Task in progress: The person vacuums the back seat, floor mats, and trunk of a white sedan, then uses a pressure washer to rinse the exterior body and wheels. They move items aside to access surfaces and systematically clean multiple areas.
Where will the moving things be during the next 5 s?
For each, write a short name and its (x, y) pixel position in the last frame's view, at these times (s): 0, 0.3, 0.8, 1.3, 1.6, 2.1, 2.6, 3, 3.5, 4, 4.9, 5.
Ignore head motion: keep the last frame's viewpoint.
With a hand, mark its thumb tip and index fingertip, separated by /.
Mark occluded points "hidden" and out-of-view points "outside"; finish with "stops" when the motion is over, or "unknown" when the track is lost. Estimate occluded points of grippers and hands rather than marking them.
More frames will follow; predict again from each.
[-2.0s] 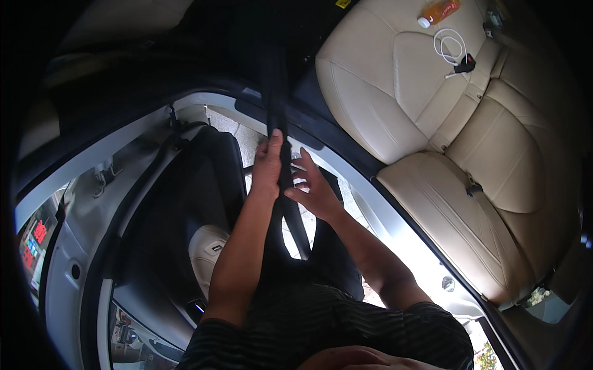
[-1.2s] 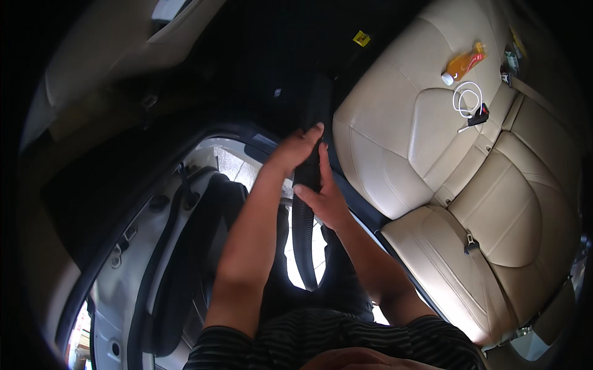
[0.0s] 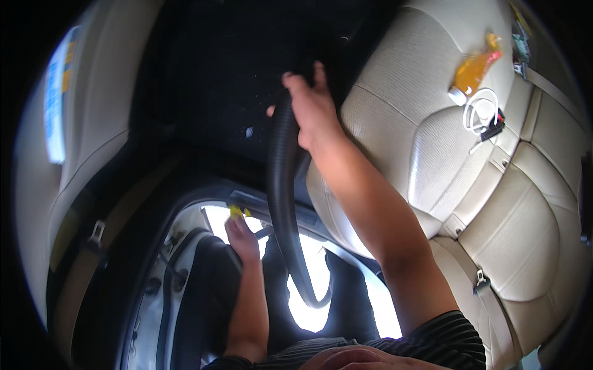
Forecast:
black vacuum nozzle with hose: (304, 74) (311, 68) (274, 197) (303, 225) (306, 222) (331, 222) (269, 68) (235, 74) (215, 77) (283, 60) (291, 58) (257, 72)
black floor mat: (246, 74) (246, 74) (246, 74) (246, 74) (244, 82) (238, 108) (256, 222) (296, 277) (302, 300) (309, 297) (305, 302) (306, 301)
left hand: (238, 212)/(244, 210) (269, 259)/(262, 256) (240, 177)/(245, 170) (259, 135)/(274, 138) (253, 134)/(257, 130) (260, 174)/(258, 167) (290, 281)/(285, 276) (309, 329)/(303, 325) (309, 337)/(305, 334) (310, 332)/(306, 327) (306, 325)/(301, 320) (306, 325)/(301, 319)
right hand: (284, 78)/(313, 67) (297, 67)/(324, 64) (271, 210)/(278, 196) (297, 264)/(318, 217) (302, 266)/(321, 219) (321, 261)/(344, 207) (241, 84)/(251, 48) (205, 75)/(208, 54) (186, 87)/(191, 70) (265, 67)/(294, 51) (275, 61)/(296, 58) (248, 79)/(269, 69)

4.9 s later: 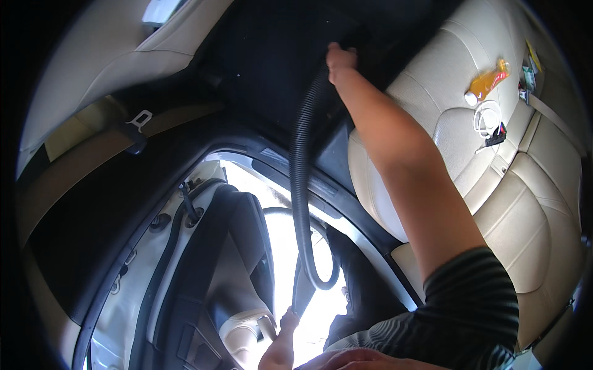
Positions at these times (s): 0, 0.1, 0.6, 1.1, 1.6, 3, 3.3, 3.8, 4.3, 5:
black vacuum nozzle with hose: (341, 48) (310, 51) (271, 76) (275, 67) (263, 58) (253, 49) outside (321, 42) (271, 108) (342, 73)
black floor mat: (303, 282) (304, 282) (301, 270) (301, 263) (297, 268) (301, 262) (300, 262) (300, 268) (295, 266) (297, 273)
left hand: (296, 312)/(291, 306) (296, 312)/(291, 306) (294, 314)/(290, 308) (298, 316)/(292, 312) (295, 320)/(290, 318) (295, 307)/(291, 306) (293, 300)/(289, 300) (294, 302)/(290, 301) (290, 303)/(285, 299) (290, 304)/(285, 299)
right hand: (329, 47)/(344, 50) (303, 54)/(319, 53) (259, 84)/(268, 67) (235, 31)/(243, 21) (226, 34)/(228, 26) (248, 54)/(257, 49) outside (308, 56)/(316, 43) (269, 125)/(273, 99) (328, 74)/(349, 81)

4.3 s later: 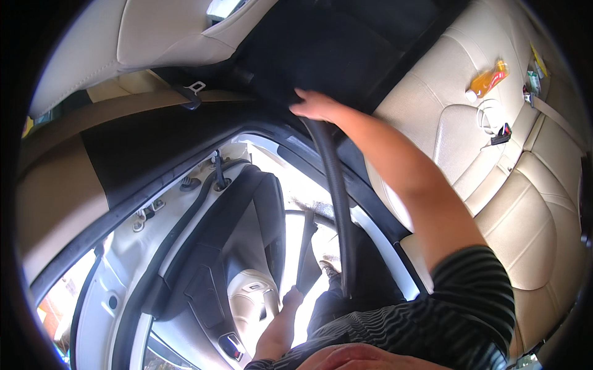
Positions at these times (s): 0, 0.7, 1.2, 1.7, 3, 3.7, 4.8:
black vacuum nozzle with hose: (298, 102) (361, 76) (331, 109) (315, 133) (322, 140) (334, 131) (319, 214)
black floor mat: (308, 254) (309, 263) (310, 263) (311, 266) (311, 262) (310, 267) (302, 256)
left hand: (298, 293)/(294, 289) (298, 294)/(295, 290) (303, 298)/(298, 292) (299, 298)/(297, 293) (299, 299)/(297, 293) (299, 300)/(294, 296) (287, 284)/(283, 280)
right hand: (296, 115)/(300, 95) (349, 76)/(367, 83) (324, 109)/(341, 111) (310, 124)/(330, 115) (315, 129)/(333, 134) (325, 137)/(339, 134) (322, 234)/(336, 209)

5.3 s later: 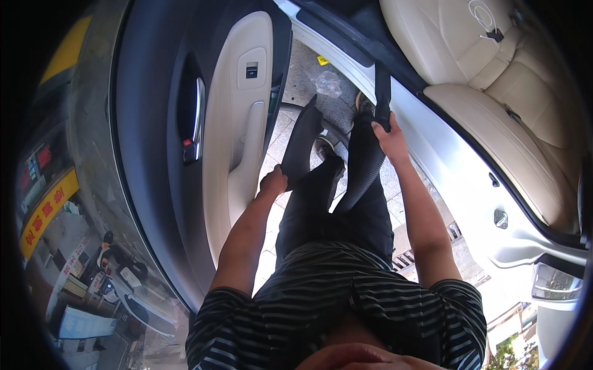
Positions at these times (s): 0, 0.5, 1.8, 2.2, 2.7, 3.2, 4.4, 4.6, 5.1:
black vacuum nozzle with hose: (383, 107) (359, 126) (428, 6) (419, 2) outside outside outside outside outside
black floor mat: (301, 146) (299, 143) outside outside outside outside outside outside outside
left hand: (282, 175)/(277, 168) (281, 169)/(277, 162) outside (319, 5)/(316, 7) outside (329, 3)/(328, 3) (331, 31)/(331, 34) (334, 31)/(335, 34) (338, 21)/(341, 24)
right hand: (373, 124)/(392, 113) (351, 154)/(372, 132) (402, 25)/(439, 14) (397, 17)/(428, 7) (386, 13)/outside (388, 16)/(415, 2) outside outside outside

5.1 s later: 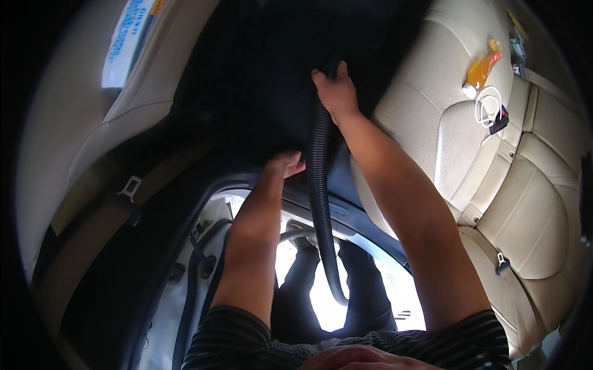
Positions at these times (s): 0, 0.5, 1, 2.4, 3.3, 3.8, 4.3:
black vacuum nozzle with hose: (330, 69) (318, 70) (344, 74) (324, 164) (291, 147) (300, 92) (285, 133)
black floor mat: (278, 88) (274, 91) (273, 89) (292, 61) stops
left hand: (305, 150)/(310, 152) (313, 152)/(316, 157) (300, 145)/(292, 143) unknown
right hand: (314, 74)/(344, 65) (303, 76)/(330, 64) (327, 71)/(347, 73) (314, 157)/(323, 153) (285, 124)/(302, 112) (283, 88)/(296, 82) (265, 135)/(277, 129)

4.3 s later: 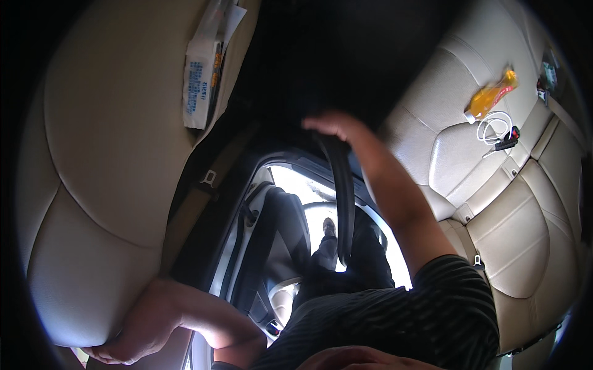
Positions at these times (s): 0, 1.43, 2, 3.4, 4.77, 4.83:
black vacuum nozzle with hose: (317, 122) (282, 59) (328, 177) (313, 128) (381, 238) (381, 245)
left hand: (104, 360)/(79, 319) (116, 357)/(98, 332) (93, 325)/(85, 309) (94, 341)/(67, 317) unknown
right hand: (301, 126)/(311, 117) (268, 67)/(281, 47) (320, 172)/(338, 162) (311, 128)/(325, 108) (369, 252)/(389, 239) (370, 258)/(390, 245)

